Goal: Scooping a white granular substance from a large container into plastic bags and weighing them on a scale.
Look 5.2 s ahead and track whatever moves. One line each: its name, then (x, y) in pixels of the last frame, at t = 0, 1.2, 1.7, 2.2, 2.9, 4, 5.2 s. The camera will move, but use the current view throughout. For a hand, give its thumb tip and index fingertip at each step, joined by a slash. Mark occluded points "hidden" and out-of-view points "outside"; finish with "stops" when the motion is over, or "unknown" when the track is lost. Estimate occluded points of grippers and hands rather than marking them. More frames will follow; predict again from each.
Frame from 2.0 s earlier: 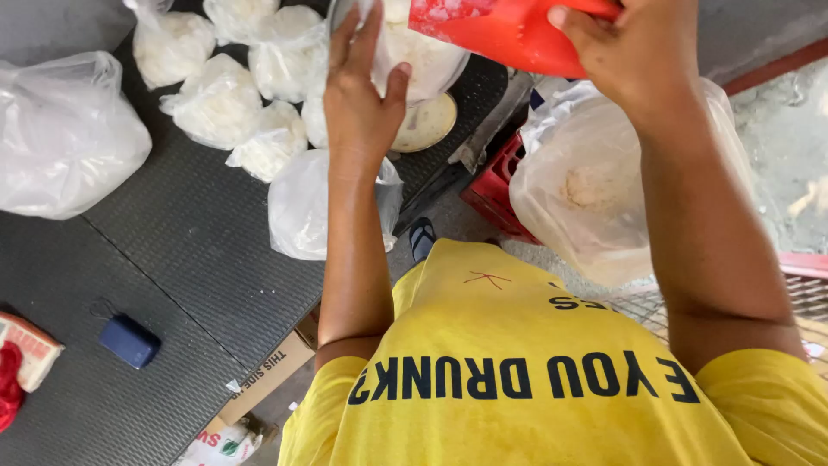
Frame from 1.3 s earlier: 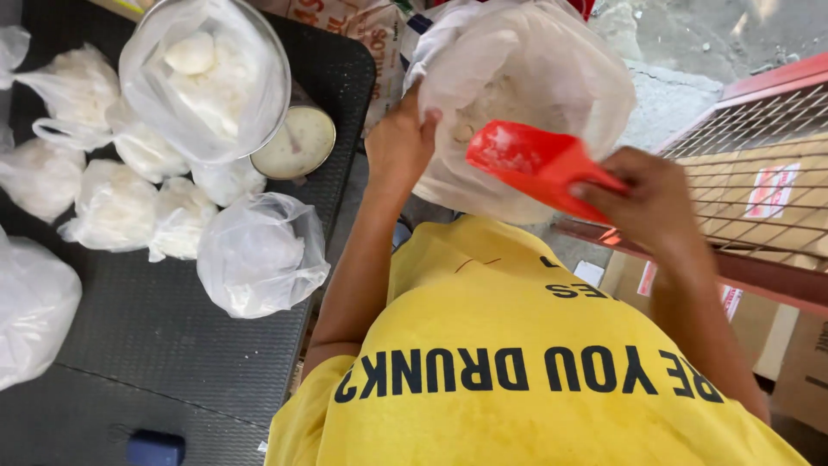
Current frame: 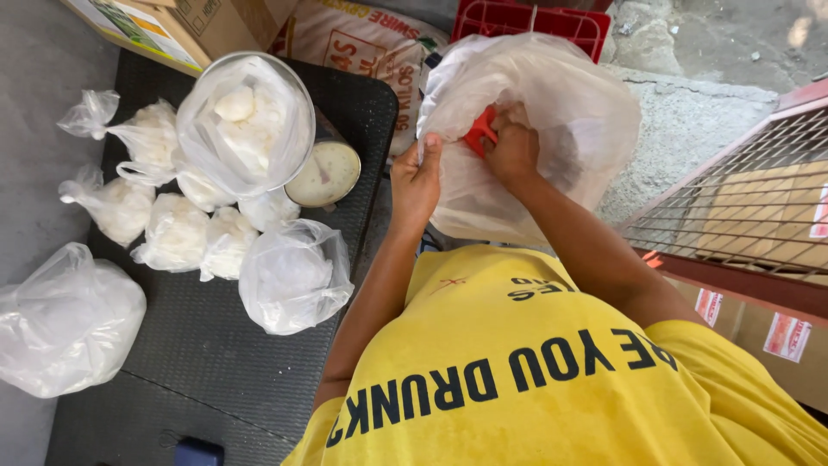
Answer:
red plastic scoop: (481, 132) (305, 118) (243, 128) (193, 135) (190, 132) (521, 166) (515, 134)
clear plastic bag of white granules: (246, 126) (206, 152) (218, 157) (205, 155) (203, 163) (219, 144) (219, 144)
large white sack with plastic liner: (530, 136) (454, 166) (454, 166) (454, 166) (454, 166) (522, 132) (527, 135)
left hand: (433, 136)/(437, 168) (182, 159)/(148, 146) (203, 192)/(170, 160) (193, 191)/(150, 153) (189, 194)/(142, 156) (439, 122)/(454, 81) (467, 172)/(487, 127)
right hand: (501, 144)/(514, 132) (351, 120)/(362, 94) unknown

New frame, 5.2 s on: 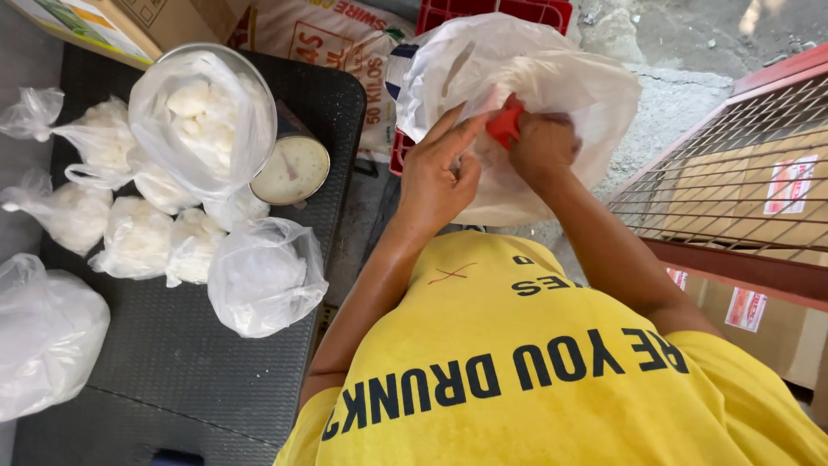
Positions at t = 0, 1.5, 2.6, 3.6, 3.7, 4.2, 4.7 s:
red plastic scoop: (505, 122) (232, 100) (151, 131) (163, 139) (157, 145) (135, 140) (304, 80)
clear plastic bag of white granules: (201, 123) (134, 154) (159, 169) (149, 164) (145, 167) (144, 166) (129, 128)
large white sack with plastic liner: (524, 116) (442, 148) stops
left hand: (465, 155)/(486, 107) (141, 177)/(106, 143) (135, 197)/(90, 152) (138, 196)/(80, 156) (136, 196)/(75, 157) (132, 197)/(67, 164) (130, 148)/(57, 123)
right hand: (514, 142)/(519, 135) (270, 109)/(284, 89) (190, 126)/(182, 104) (196, 139)/(181, 122) (188, 145)/(175, 130) (181, 123)/(172, 123) (334, 83)/(345, 73)

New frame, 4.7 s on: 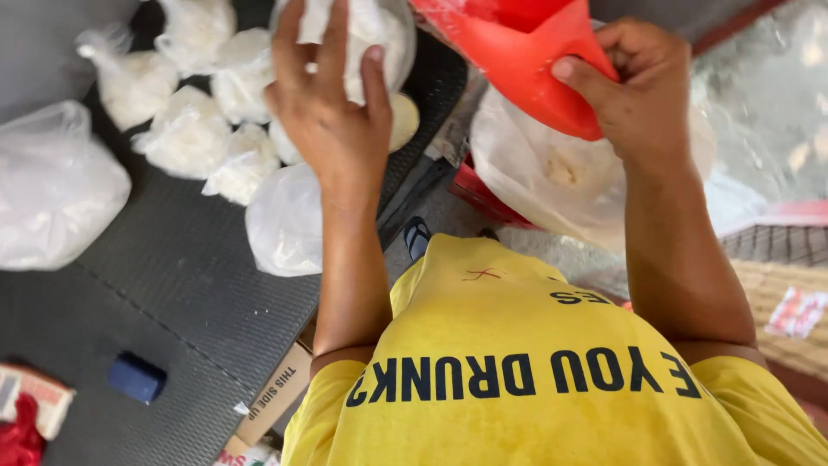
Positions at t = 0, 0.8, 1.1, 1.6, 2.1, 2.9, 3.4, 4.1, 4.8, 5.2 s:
red plastic scoop: (530, 54) (637, 129) (627, 154) (599, 168) (588, 181) (577, 168) (420, 23) (284, 49) (304, 52) (283, 46)
clear plastic bag of white granules: (362, 39) (362, 39) (362, 39) (362, 39) (362, 39) (362, 39) (303, 55) (290, 82) stops
large white sack with plastic liner: (569, 166) (606, 147) (613, 153) (604, 160) (598, 162) (552, 143) (532, 161) stops
left hand: (368, 51)/outside (577, 110)/(564, 116) (543, 115)/(537, 143) (533, 144)/(556, 151) (517, 131)/(539, 141) (463, 120)/(444, 96) (280, 61)/(265, 25) (240, 95)/(225, 39) (245, 99)/(227, 42) (243, 97)/(223, 36)
right hand: (560, 68)/(576, 63) (638, 146)/(661, 137) (637, 170)/(661, 159) (626, 191)/(626, 182) (596, 214)/(607, 206) (621, 205)/(636, 192) (466, 32)/(498, 19) (311, 38)/(308, 25) (327, 42)/(323, 34) (306, 20)/(313, 16)

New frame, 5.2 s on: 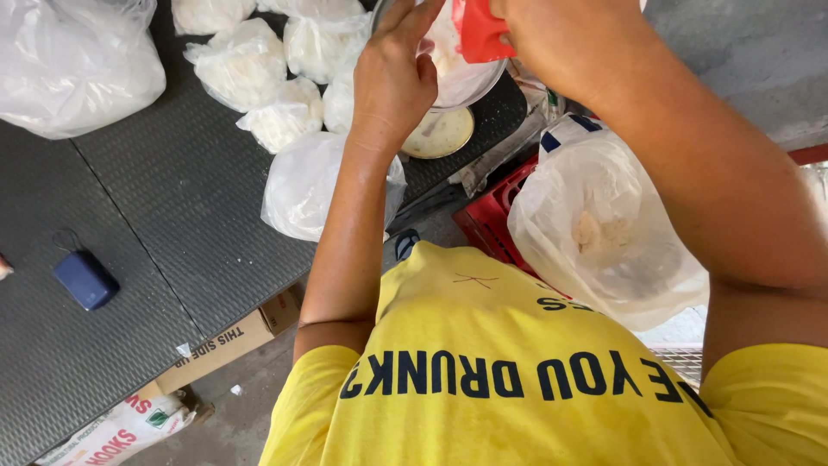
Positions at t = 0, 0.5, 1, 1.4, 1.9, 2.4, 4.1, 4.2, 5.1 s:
red plastic scoop: (481, 28) (537, 31) (773, 186) (702, 288) (642, 216) (644, 213) hidden hidden (485, 26)
clear plastic bag of white granules: (455, 58) (467, 56) (489, 22) (489, 22) (489, 22) (489, 22) (428, 46) stops
large white sack with plastic liner: (605, 227) (605, 227) (605, 227) (657, 226) (668, 230) (666, 232) (584, 223) stops
left hand: (415, 58)/outside (446, 49)/outside (650, 116)/(688, 95) (635, 189)/(668, 167) (703, 215)/(745, 215) (718, 222)/(757, 222) (415, 84)/(400, 27) (409, 81)/(400, 23) (419, 77)/(424, 24)
right hand: (521, 16)/(526, 15) (570, 54)/(595, 29) (822, 217)/outside (725, 319)/(754, 322) (654, 246)/(667, 243) (659, 238)/(673, 236) unknown

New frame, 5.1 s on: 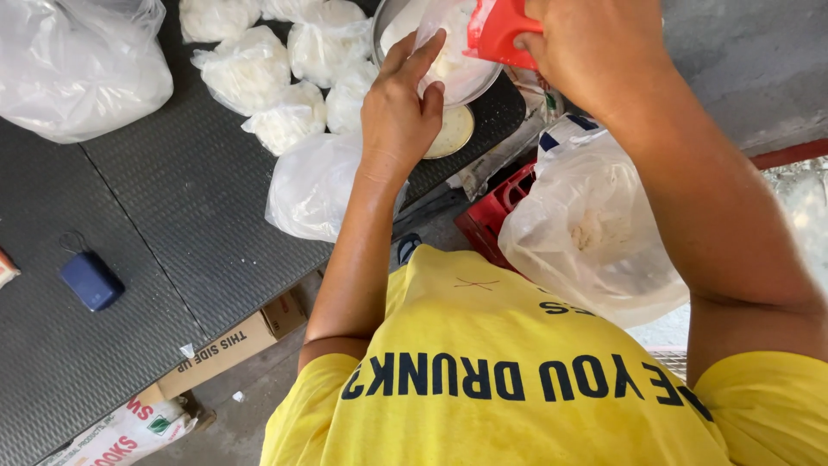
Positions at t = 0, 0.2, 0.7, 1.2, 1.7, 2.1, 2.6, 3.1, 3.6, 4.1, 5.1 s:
red plastic scoop: (502, 32) (505, 34) (506, 35) (511, 32) (673, 161) (666, 304) (617, 244) (618, 254) stops
clear plastic bag of white granules: (446, 52) (452, 52) (451, 47) (447, 42) (461, 34) (461, 34) (461, 34) (461, 34) (461, 34) outside outside
large white sack with plastic liner: (593, 227) (593, 227) (593, 227) (593, 227) (593, 227) (649, 216) (640, 217) (634, 212) stops
left hand: (434, 85)/(441, 31) (437, 82)/(440, 27) (433, 73)/(434, 20) (429, 62)/(436, 7) (597, 142)/(617, 109) (647, 214)/(657, 175) (679, 256)/(716, 223) (625, 229)/(630, 186) (550, 127)/(542, 52) (450, 48)/outside (467, 1)/outside
right hand: (525, 48)/(542, 28) (528, 50)/(544, 25) (534, 56)/(555, 41) (545, 58)/(569, 39) (727, 218)/(739, 223) (730, 346)/(739, 348) (644, 275)/(673, 248) (561, 214)/(609, 175) (490, 118)/(549, 55) outside outside

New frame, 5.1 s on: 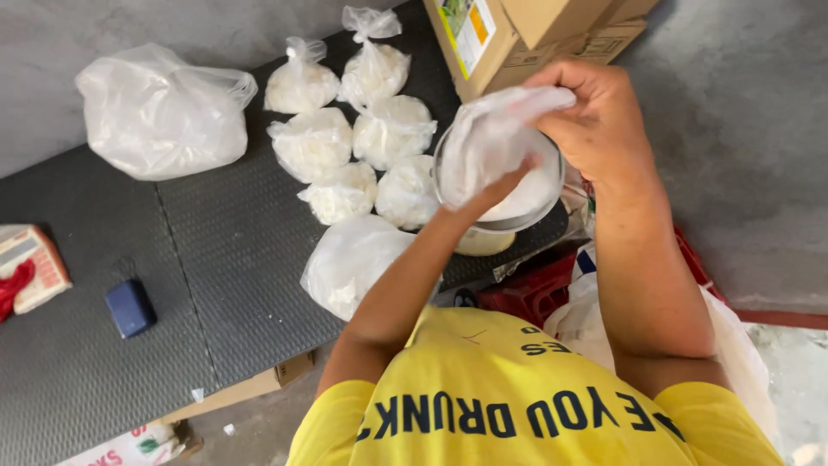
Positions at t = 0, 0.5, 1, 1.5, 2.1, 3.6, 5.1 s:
clear plastic bag of white granules: (498, 158) (517, 187) (501, 189) (505, 189) (512, 191) (494, 182) (481, 177)
left hand: (527, 165)/(516, 124) (527, 171)/(528, 163) (514, 163)/(518, 163) (541, 172)/(528, 145) (546, 172)/(533, 141) (526, 173)/(530, 152) (502, 179)/(506, 171)
right hand: (521, 112)/(526, 98) (510, 177)/(522, 122) (557, 69)/(531, 49) (571, 105)/(581, 82) (591, 144)/(604, 126) (518, 282)/(510, 227) (403, 266)/(402, 227)

